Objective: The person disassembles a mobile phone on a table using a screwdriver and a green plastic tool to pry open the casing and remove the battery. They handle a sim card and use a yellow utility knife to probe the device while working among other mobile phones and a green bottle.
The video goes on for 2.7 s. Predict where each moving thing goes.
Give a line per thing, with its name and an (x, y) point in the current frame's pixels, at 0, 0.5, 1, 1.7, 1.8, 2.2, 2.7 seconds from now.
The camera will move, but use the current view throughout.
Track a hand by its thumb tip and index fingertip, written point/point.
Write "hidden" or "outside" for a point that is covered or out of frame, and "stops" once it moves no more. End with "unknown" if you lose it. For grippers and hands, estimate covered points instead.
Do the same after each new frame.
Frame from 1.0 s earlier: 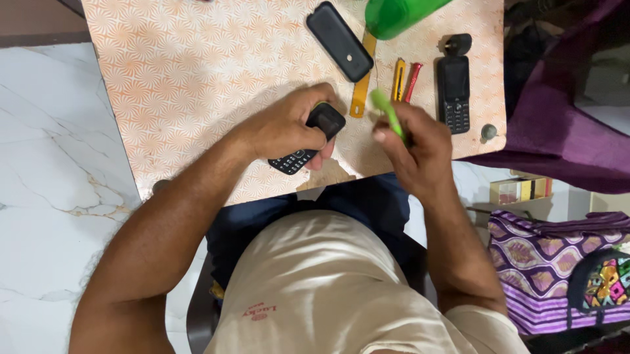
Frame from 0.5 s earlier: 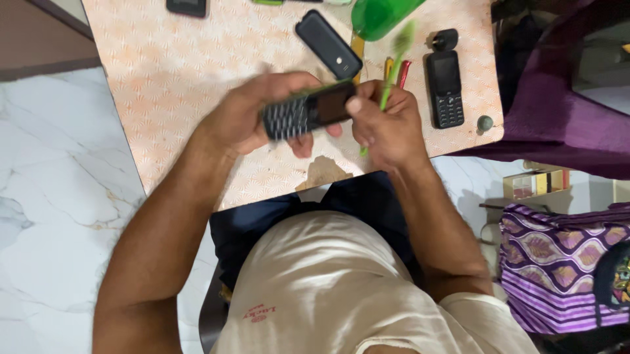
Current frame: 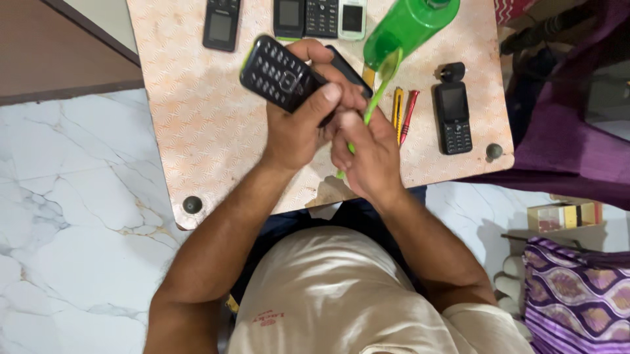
black keypad phone with green trim: (287, 82) (292, 40) (278, 34) (280, 4) outside outside (278, 2)
green toothbrush: (370, 111) (371, 126) (355, 116) (360, 96) (364, 93) (363, 86) (349, 80)
left hand: (332, 85)/(328, 51) (317, 53)/(329, 47) (229, 20)/(313, 37) outside/(325, 15) outside/(332, 9) outside/(331, 6) outside/(319, 2)
right hand: (352, 118)/(337, 95) (356, 132)/(370, 92) (346, 126)/(352, 92) (358, 114)/(363, 83) (362, 108)/(366, 78) (361, 97)/(365, 71) (357, 95)/(349, 68)

